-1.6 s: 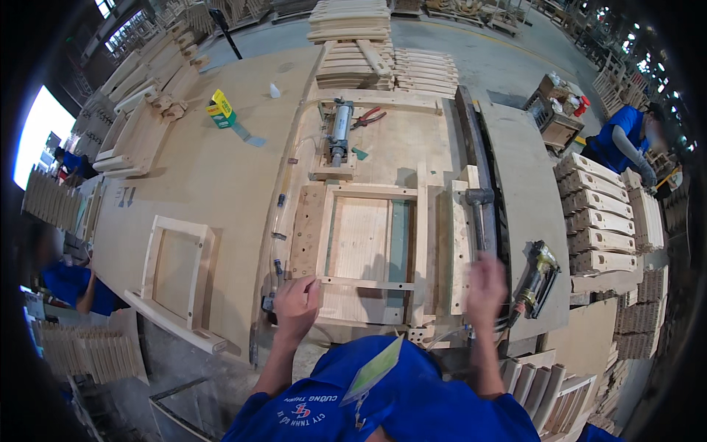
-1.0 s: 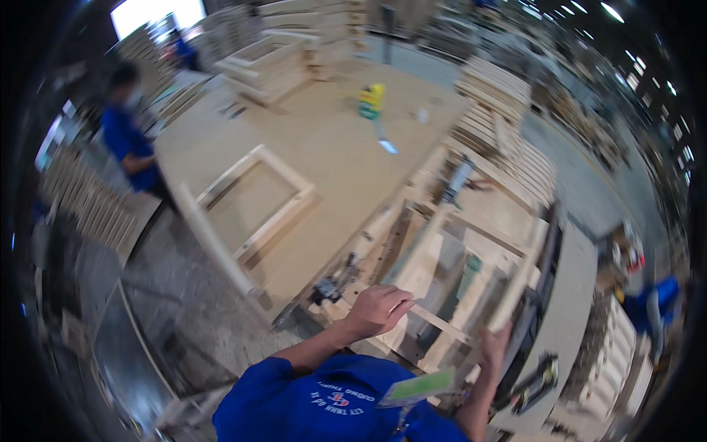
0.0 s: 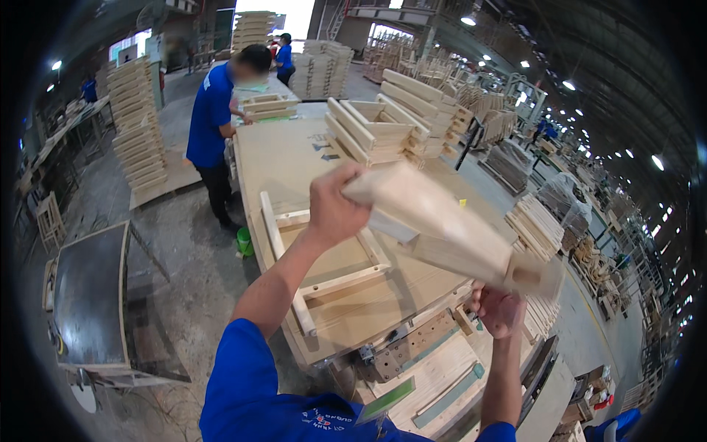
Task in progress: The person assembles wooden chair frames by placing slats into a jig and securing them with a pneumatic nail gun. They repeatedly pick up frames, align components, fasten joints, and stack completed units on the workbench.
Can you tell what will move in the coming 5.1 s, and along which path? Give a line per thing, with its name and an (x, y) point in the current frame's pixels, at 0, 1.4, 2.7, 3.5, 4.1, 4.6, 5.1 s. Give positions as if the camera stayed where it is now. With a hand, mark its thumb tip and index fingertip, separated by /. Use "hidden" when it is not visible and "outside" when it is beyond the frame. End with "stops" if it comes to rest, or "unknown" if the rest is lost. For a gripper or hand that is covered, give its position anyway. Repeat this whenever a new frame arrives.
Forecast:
wooden chair frame: (442, 227) (332, 238) hidden hidden (348, 248) stops
wooden chair frame: hidden hidden hidden hidden (510, 422) (445, 376) (439, 377)
left hand: (377, 195)/(369, 182) (275, 245)/(266, 242) (405, 288)/(406, 266) (431, 298)/(431, 278) (443, 428)/(458, 428) (412, 395)/(414, 387) (403, 398)/(407, 388)
right hand: (508, 272)/(480, 270) (390, 250)/(389, 248) outside unknown

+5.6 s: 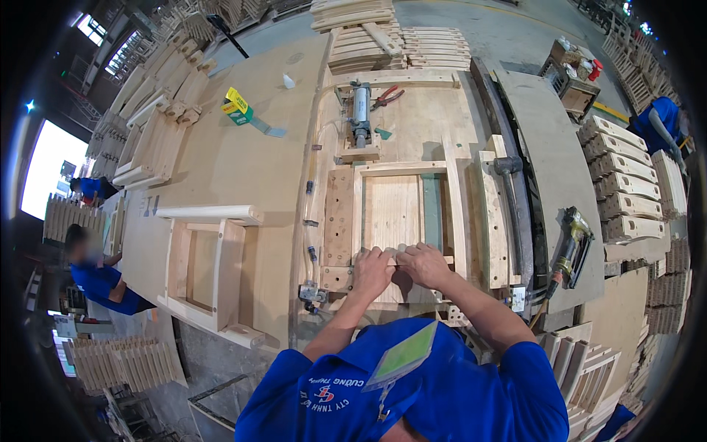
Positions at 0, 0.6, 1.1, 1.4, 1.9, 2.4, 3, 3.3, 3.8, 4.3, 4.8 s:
dark mallet: (510, 185) (510, 185) (510, 185) (510, 185) (510, 185) (498, 181) (458, 265) (477, 280) (503, 67) (386, 105) (496, 170)
left hand: (391, 267)/(390, 253) (349, 274)/(347, 266) (382, 241)/(379, 238) (409, 236)/(403, 240) stops
right hand: (402, 267)/(401, 258) (400, 267)/(402, 261) (402, 267)/(401, 259) (479, 292)/(487, 268) (501, 278)/(514, 257) (498, 212)/(499, 214) (468, 305)/(460, 322) (467, 315)/(463, 326) (440, 135)/(421, 137) (402, 163)/(410, 182) (498, 204)/(507, 206)

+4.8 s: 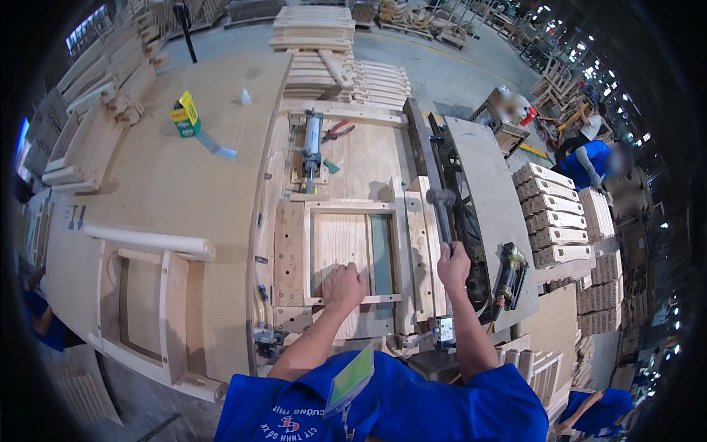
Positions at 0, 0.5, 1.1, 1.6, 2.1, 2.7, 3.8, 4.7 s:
pneumatic nail gun: (510, 274) (510, 274) (510, 274) (509, 271) (507, 268) (506, 316) (439, 322) (475, 302)
left hand: (361, 275)/(353, 273) (364, 268)/(353, 270) (399, 284)/(380, 287) (389, 285)/(372, 288) (391, 282)/(374, 285) (393, 283)/(375, 287) (422, 331)/(416, 341) (415, 319)/(414, 327)
right hand: (444, 242)/(450, 244) (434, 258)/(442, 249) (491, 292)/(498, 286) (493, 272)/(510, 266) (501, 276)/(515, 269) (501, 321)/(501, 315) (449, 319)/(435, 323) (486, 297)/(471, 302)

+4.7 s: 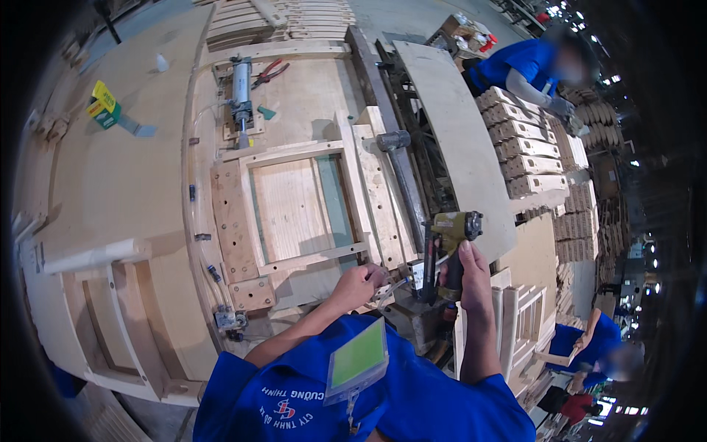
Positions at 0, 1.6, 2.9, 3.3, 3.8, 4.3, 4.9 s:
pneumatic nail gun: (449, 249) (380, 166) (307, 141) (276, 149) (298, 187) (296, 245) (372, 241)
left hand: (384, 270)/(385, 277) (371, 189)/(368, 203) (317, 156)/(321, 161) (289, 158)/(294, 156) (316, 200)/(322, 201) (320, 250)/(330, 252) (296, 278)/(291, 273)
right hand: (460, 242)/(443, 247) (381, 161)/(374, 172) (305, 154)/(307, 148) (280, 159)/(276, 150) (301, 202)/(289, 194) (301, 258)/(282, 256) (374, 250)/(375, 250)

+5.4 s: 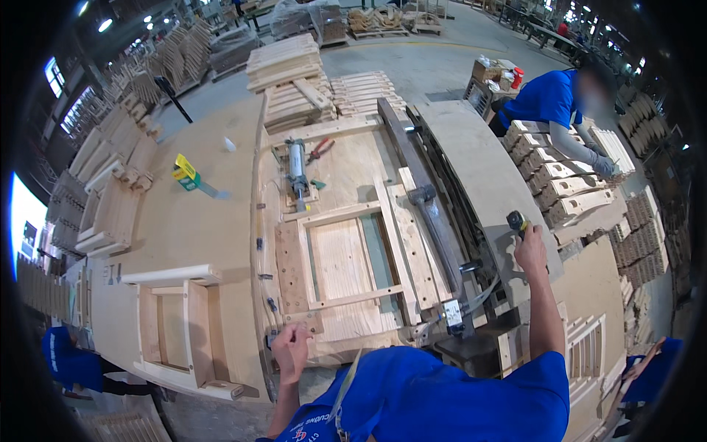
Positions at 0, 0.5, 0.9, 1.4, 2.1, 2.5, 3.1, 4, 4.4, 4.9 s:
wooden chair frame: (351, 254) (351, 254) (351, 254) (352, 258) (352, 254) (363, 244) (346, 172) (163, 339) (165, 347) (169, 339)
left hand: (298, 326)/(300, 327) (357, 295)/(351, 292) (370, 288)/(363, 293) (380, 304)/(367, 295) (378, 305)/(371, 294) (391, 299)/(381, 289) (388, 278)/(365, 246) (133, 392)/(142, 368) (139, 392)/(149, 376) (142, 381)/(148, 370)
right hand: (516, 239)/(527, 226) (473, 280)/(475, 270) (442, 326)/(439, 321) (462, 317)/(460, 311) (396, 275)/(412, 257) (405, 266)/(417, 246) (421, 236)/(430, 204) (338, 305)/(326, 283) (352, 304)/(341, 286) (334, 303)/(320, 286)

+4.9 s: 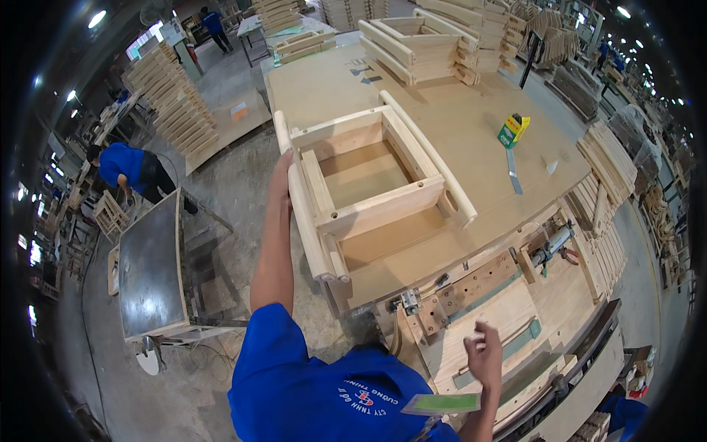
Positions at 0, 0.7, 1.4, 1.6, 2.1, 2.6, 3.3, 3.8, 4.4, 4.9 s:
wooden chair frame: (353, 168) (364, 170) (358, 154) stops
wooden chair frame: outside outside outside outside outside hidden (526, 357) (508, 329) (509, 332) (509, 337)
left hand: (289, 147)/(303, 150) (295, 146)/(307, 147) (296, 132)/(293, 122) (378, 132)/(375, 118) (540, 372)/(543, 366) (498, 432)/(514, 431) (469, 375)/(479, 372) (460, 359)/(464, 349) (457, 352)/(464, 347) (461, 321)/(466, 317)
right hand: (467, 340)/(479, 322) (461, 220)/(468, 202) (458, 276)/(477, 257) (460, 384)/(469, 368) outside unknown

